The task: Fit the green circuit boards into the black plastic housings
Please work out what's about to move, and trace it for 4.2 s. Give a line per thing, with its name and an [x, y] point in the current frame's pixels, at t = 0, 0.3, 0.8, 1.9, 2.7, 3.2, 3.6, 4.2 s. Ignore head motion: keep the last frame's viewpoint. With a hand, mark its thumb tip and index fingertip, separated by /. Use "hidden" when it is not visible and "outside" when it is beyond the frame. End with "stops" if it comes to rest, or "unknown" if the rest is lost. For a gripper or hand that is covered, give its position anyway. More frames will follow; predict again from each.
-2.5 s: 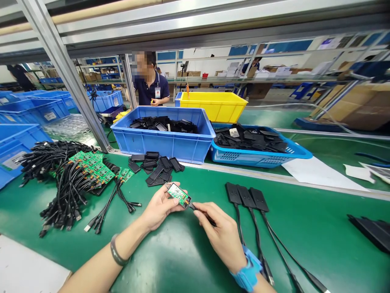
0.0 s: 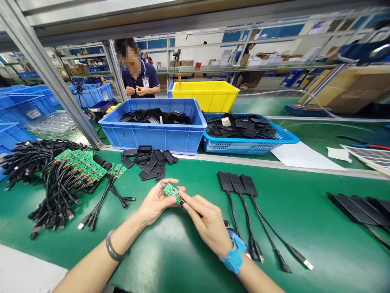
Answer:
green circuit board with cables: [172, 193] [171, 195] [170, 195] [157, 184] [168, 185] [176, 193] hidden hidden
black plastic housing base: [172, 195] [171, 195] [170, 196] [157, 184] [168, 185] [176, 196] [178, 199] [180, 191]
black plastic housing cover: hidden hidden hidden [169, 158] [176, 158] [182, 196] [180, 197] [183, 191]
left hand: [177, 198]/[176, 182] [176, 192]/[175, 185] [174, 190]/[170, 186] [163, 180]/[163, 183] [177, 195]/[174, 184] [188, 217]/[187, 195] [189, 211]/[188, 199] [189, 219]/[182, 183]
right hand: [186, 204]/[177, 192] [182, 207]/[173, 194] [178, 205]/[183, 220] [169, 172]/[167, 174] [176, 163]/[174, 161] [185, 191]/[183, 182] [184, 190]/[187, 184] [181, 195]/[183, 177]

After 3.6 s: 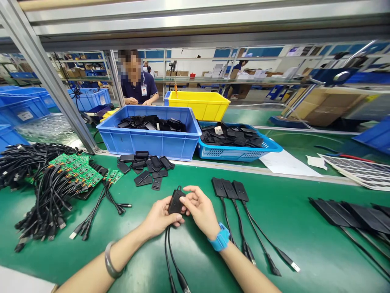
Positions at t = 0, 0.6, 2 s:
black plastic housing base: [175, 204] [176, 197] [208, 196]
black plastic housing cover: [177, 203] [179, 196] [209, 194]
left hand: [186, 216]/[184, 204] [186, 225]/[178, 189] [173, 203]/[171, 190]
right hand: [181, 196]/[183, 190] [177, 200]/[179, 183] [211, 205]/[207, 190]

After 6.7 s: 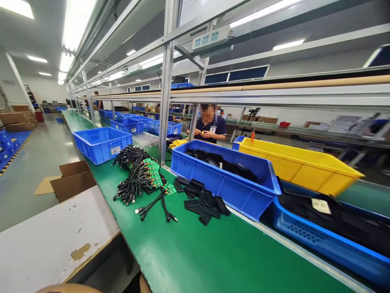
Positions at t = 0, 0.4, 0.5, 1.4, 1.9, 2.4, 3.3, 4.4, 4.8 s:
green circuit board with cables: [170, 189] [170, 189] [164, 192] [236, 243] [242, 245] [237, 235] [225, 245] [217, 243] [216, 241]
black plastic housing base: hidden hidden hidden hidden [191, 182] [216, 226] [224, 242] [218, 241] [216, 239]

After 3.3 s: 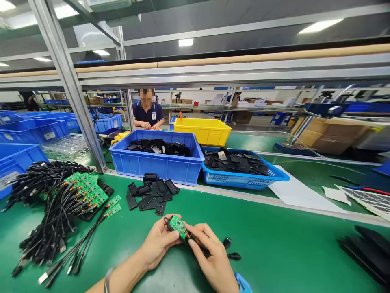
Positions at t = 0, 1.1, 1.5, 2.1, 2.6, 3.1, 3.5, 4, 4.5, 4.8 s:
green circuit board with cables: [179, 227] [173, 228] [172, 227] [170, 225] [171, 226] [173, 227] stops
left hand: [180, 234]/[180, 219] [174, 221]/[174, 217] unknown
right hand: [192, 240]/[184, 224] [193, 250]/[187, 232] unknown

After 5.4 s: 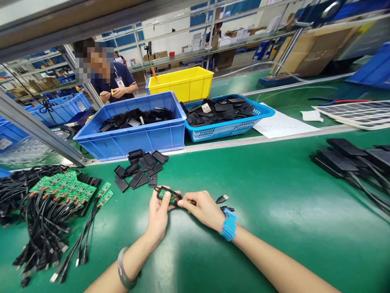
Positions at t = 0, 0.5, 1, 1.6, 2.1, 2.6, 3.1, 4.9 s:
black plastic housing base: [169, 197] [162, 193] [163, 192] [174, 200] [176, 202] [174, 198] [227, 179] [227, 179]
black plastic housing cover: hidden hidden [163, 166] [180, 199] [178, 201] [175, 197] [227, 177] [227, 177]
green circuit board with cables: [104, 190] [104, 190] [104, 190] [104, 190] [104, 190] [104, 190] hidden [175, 183]
left hand: [170, 191]/[168, 190] [172, 197]/[168, 188] [173, 198]/[171, 187] [189, 221]/[188, 199] [191, 216]/[187, 201] [187, 211]/[183, 190] [111, 191]/[114, 187] [157, 206]/[160, 189]
right hand: [177, 202]/[186, 213] [161, 183]/[155, 179] [167, 162]/[164, 163] [183, 185]/[181, 187] [180, 188]/[182, 189] [178, 191]/[176, 185] [200, 182]/[195, 169] [184, 196]/[180, 190]

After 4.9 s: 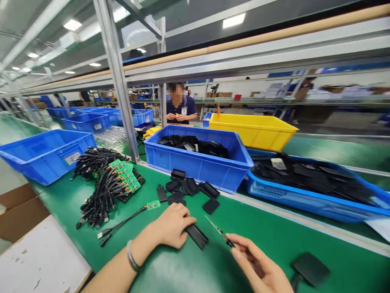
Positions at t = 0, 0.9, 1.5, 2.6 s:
green circuit board with cables: [214, 226] [204, 230] [200, 234] [199, 234]
black plastic housing base: [196, 235] [206, 233] [203, 234] [201, 233]
left hand: [190, 237]/[199, 222] [209, 240]/[209, 218] [209, 227]/[207, 226] [205, 224]/[202, 223]
right hand: [234, 248]/[227, 239] [228, 256]/[214, 238] [218, 256]/[214, 250] [209, 243]/[206, 266]

